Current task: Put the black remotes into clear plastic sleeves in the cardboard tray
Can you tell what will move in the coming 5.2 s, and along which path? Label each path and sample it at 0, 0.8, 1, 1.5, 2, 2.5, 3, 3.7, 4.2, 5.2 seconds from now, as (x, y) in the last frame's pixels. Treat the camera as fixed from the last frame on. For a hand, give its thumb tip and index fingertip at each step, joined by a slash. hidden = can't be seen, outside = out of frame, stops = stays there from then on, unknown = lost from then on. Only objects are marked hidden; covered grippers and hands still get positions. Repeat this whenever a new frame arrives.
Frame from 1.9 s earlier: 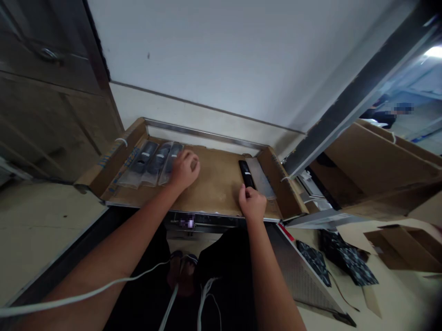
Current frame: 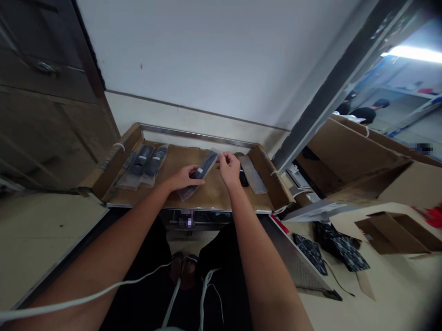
black remote: (201, 171) (189, 157) stops
clear plastic sleeve: (199, 174) (261, 153) (240, 168) (210, 188) (215, 184) (215, 180) (216, 182) (218, 186) (220, 188) (252, 175)
left hand: (204, 183)/(204, 173) (193, 164)/(186, 161) stops
right hand: (222, 154)/(218, 159) (286, 141)/(286, 142) unknown

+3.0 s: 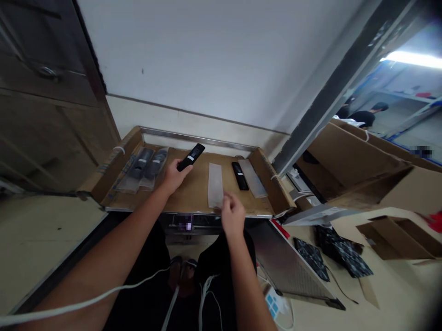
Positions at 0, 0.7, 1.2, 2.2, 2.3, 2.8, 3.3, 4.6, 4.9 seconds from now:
black remote: (189, 160) (189, 160) (189, 161) (189, 161) (189, 160) (190, 160) (201, 165) (230, 172) (231, 173)
clear plastic sleeve: (215, 186) (218, 189) (219, 191) (252, 178) stops
left hand: (191, 167)/(185, 163) (191, 167)/(185, 165) (191, 167)/(186, 164) (191, 166)/(186, 164) (192, 166)/(186, 164) (192, 166)/(186, 164) (195, 169)/(197, 168) (194, 172)/(196, 173) (194, 172)/(196, 173)
right hand: (226, 194)/(225, 191) (229, 211)/(233, 218) (223, 209)/(218, 218) (262, 188)/(262, 191) (263, 192)/(268, 194) (265, 200)/(266, 204) unknown

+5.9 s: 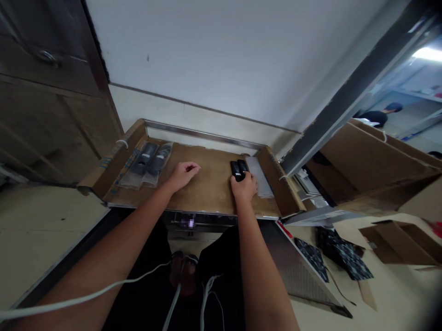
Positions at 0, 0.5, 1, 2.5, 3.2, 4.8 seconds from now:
left hand: (199, 169)/(201, 170) (199, 168)/(200, 170) (199, 168)/(200, 170) (198, 176)/(196, 184) (205, 177)/(195, 185) unknown
right hand: (235, 177)/(245, 172) (234, 173)/(242, 171) (233, 170)/(236, 168) (221, 176)/(221, 182) (216, 175)/(222, 180) (219, 176)/(220, 184)

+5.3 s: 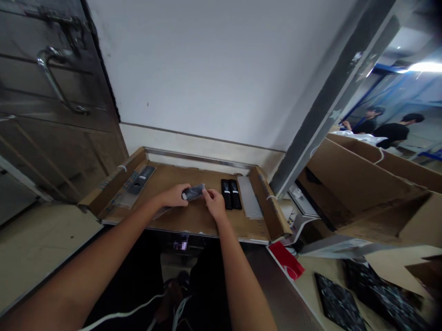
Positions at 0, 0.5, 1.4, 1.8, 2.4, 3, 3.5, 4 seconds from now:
black remote: (184, 196) (184, 197) (184, 193) (179, 188) (161, 182) stops
clear plastic sleeve: (182, 198) (182, 199) (187, 188) (179, 172) (207, 162) (188, 198) stops
left hand: (186, 203)/(192, 196) (187, 205)/(191, 195) (187, 204)/(186, 187) (183, 196)/(179, 181) (169, 184)/(165, 183) stops
right hand: (204, 190)/(203, 194) (201, 193)/(203, 194) (203, 178)/(203, 175) (190, 158)/(189, 155) (241, 160)/(242, 161) (197, 186)/(207, 178) (192, 193)/(206, 184) (190, 195)/(200, 184)

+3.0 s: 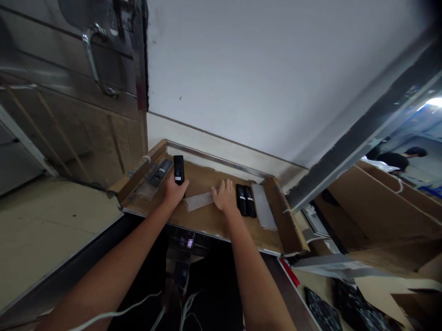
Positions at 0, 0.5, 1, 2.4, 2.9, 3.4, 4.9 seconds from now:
right hand: (215, 187)/(224, 181) (209, 194)/(221, 186) (207, 196)/(217, 186) (220, 206)/(220, 202) (221, 209)/(217, 209) stops

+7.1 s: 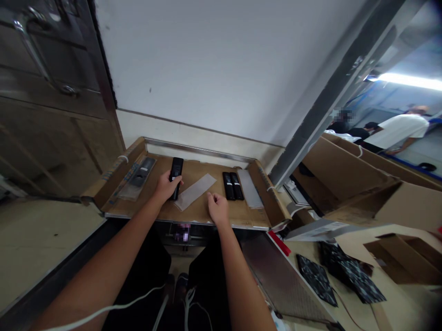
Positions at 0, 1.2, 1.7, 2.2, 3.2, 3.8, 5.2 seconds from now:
black remote: (175, 178) (176, 179) (175, 180) (183, 179) (221, 180) stops
left hand: (182, 176)/(179, 177) (182, 173)/(179, 175) (181, 174)/(179, 176) (185, 175)/(182, 175) (192, 190)/(193, 187) (185, 188)/(189, 188) (184, 186)/(188, 187)
right hand: (209, 193)/(211, 205) (208, 194)/(209, 205) (206, 195)/(204, 201) (197, 193)/(203, 186) (220, 189)/(225, 179) (219, 187)/(220, 181) (220, 193)/(224, 183)

